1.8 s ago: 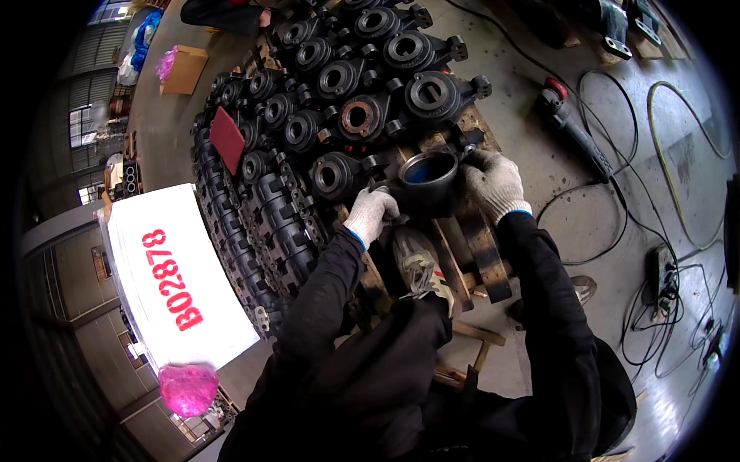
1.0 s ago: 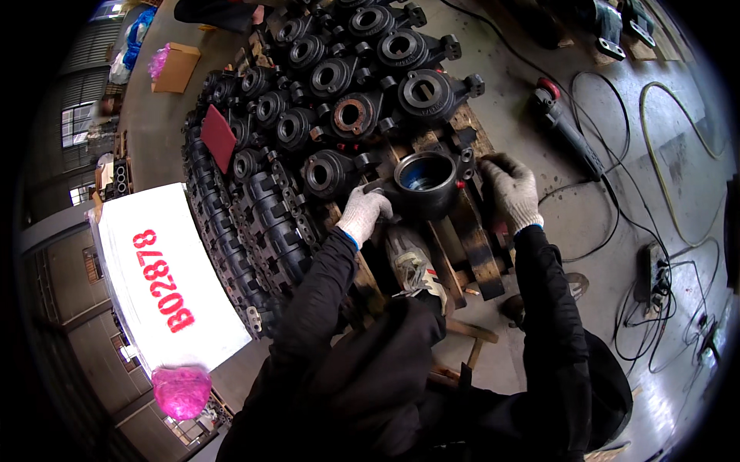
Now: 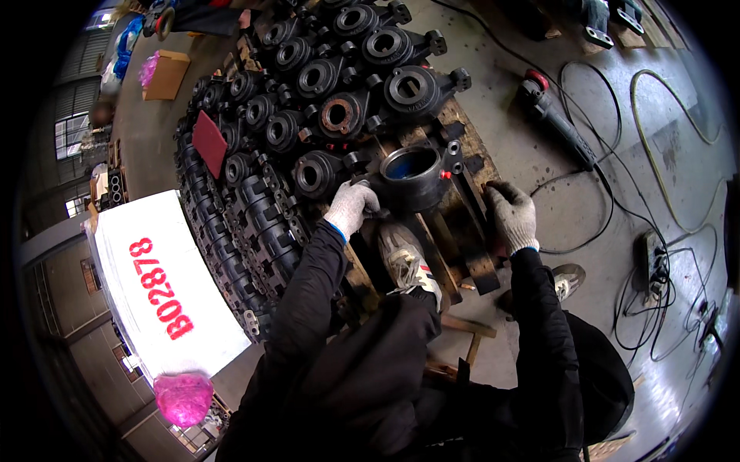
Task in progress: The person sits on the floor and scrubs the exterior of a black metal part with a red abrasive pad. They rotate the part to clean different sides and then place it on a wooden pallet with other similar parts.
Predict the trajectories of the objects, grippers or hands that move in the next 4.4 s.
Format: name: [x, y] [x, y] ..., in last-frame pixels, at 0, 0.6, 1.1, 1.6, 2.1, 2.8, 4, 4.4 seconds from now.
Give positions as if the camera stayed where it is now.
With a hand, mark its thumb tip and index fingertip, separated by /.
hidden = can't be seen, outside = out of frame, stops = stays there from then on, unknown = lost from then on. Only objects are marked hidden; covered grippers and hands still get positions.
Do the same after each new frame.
black metal bearing housing: [412, 177] [418, 185] [414, 183] [430, 191] [445, 189] [459, 135] [449, 150] [447, 157]
red abrasive pad: [494, 225] [495, 226] [495, 223] [492, 216] [493, 218] [512, 193] [488, 176] [492, 206]
left hand: [370, 205]/[370, 207] [376, 208]/[378, 204] [378, 204]/[378, 182] [386, 216]/[384, 188] [404, 191]/[410, 171] [452, 87]/[457, 65] [428, 111]/[436, 89] [422, 123]/[428, 99]
right hand: [491, 188]/[489, 185] [497, 194]/[493, 191] [498, 193]/[494, 190] [498, 194]/[494, 190] [498, 194]/[494, 188] [519, 163]/[515, 158] [480, 139]/[482, 139] [477, 162]/[478, 166]

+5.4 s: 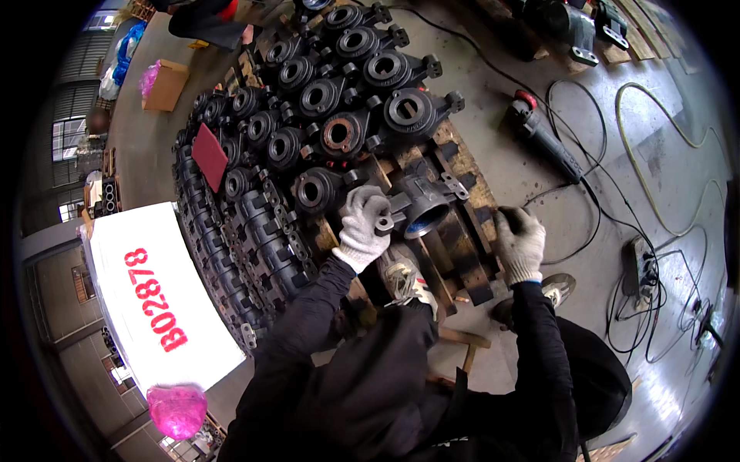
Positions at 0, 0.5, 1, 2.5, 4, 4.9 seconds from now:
black metal bearing housing: [421, 206] [423, 206] [421, 204] [440, 190] [404, 240] [453, 240]
red abrasive pad: [499, 240] [506, 245] [506, 245] [508, 244] [400, 203] [444, 231]
left hand: [387, 215]/[388, 206] [394, 232]/[376, 179] [394, 229]/[402, 191] [406, 192]/[392, 175] [417, 222]/[406, 194] [426, 269]/[441, 249]
right hand: [501, 215]/[502, 212] [510, 234]/[515, 233] [510, 234]/[515, 232] [505, 233]/[515, 233] [422, 166]/[414, 165] [464, 260]/[451, 265]

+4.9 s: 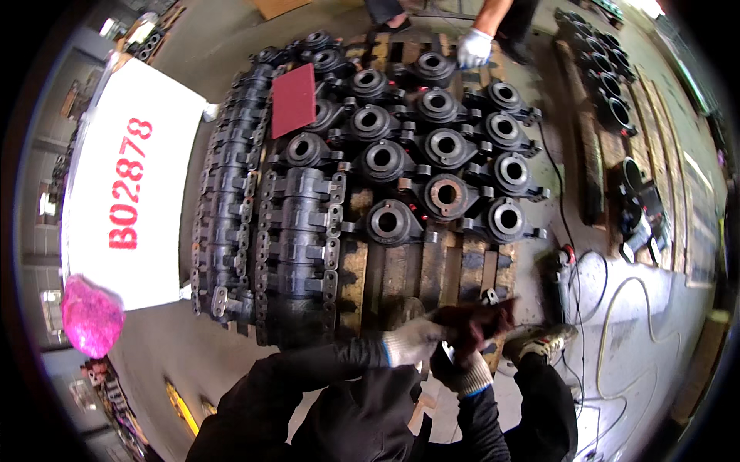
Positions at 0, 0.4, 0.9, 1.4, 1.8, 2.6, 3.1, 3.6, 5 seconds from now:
black metal bearing housing: [472, 329] [480, 335] [488, 334] [539, 321] [678, 227] [665, 170] [665, 170] [665, 170] hidden
red abrasive pad: [476, 322] [511, 339] [506, 341] [439, 286] [427, 268] [484, 249] [501, 237] [538, 320] [498, 334]
black metal bearing housing: [390, 223] [390, 223] [390, 223] [390, 223] [390, 223] [390, 223] [390, 223] [390, 223] [454, 296]
left hand: [444, 342]/[466, 334] [474, 359]/[479, 361] [472, 357]/[470, 361] [444, 259]/[453, 279] [443, 264]/[442, 266] [474, 245]/[488, 236] [481, 257]/[490, 247] [504, 330]/[501, 305] [420, 284]/[413, 290]
right hand: [456, 342]/[441, 339] [456, 374]/[458, 359] [470, 369]/[465, 370] [518, 352]/[515, 360] [670, 241]/[668, 247] [642, 250]/[643, 244] [512, 287]/[546, 268] [533, 318]/[544, 306] [497, 333]/[504, 324]

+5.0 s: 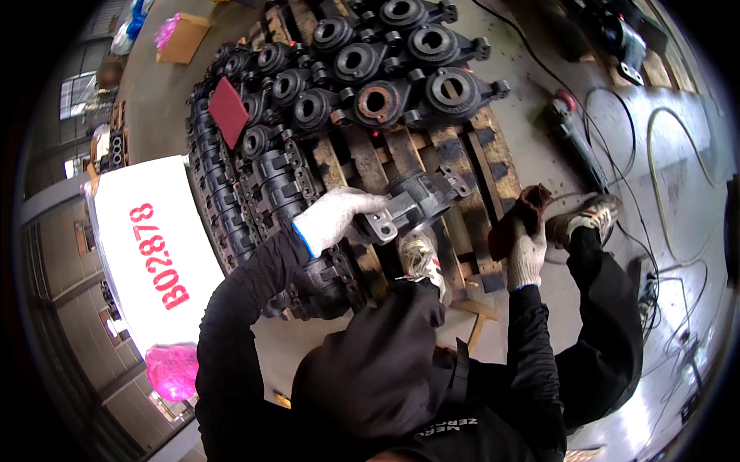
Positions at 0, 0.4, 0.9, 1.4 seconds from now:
black metal bearing housing: [416, 200] [434, 207] [461, 182] [478, 175]
left hand: [381, 204]/[385, 212] [398, 209]/[397, 199] [436, 161]/[438, 139] [488, 156]/[466, 147]
right hand: [518, 219]/[524, 206] [525, 220]/[550, 204] [526, 221]/[537, 204] [537, 213]/[538, 207]

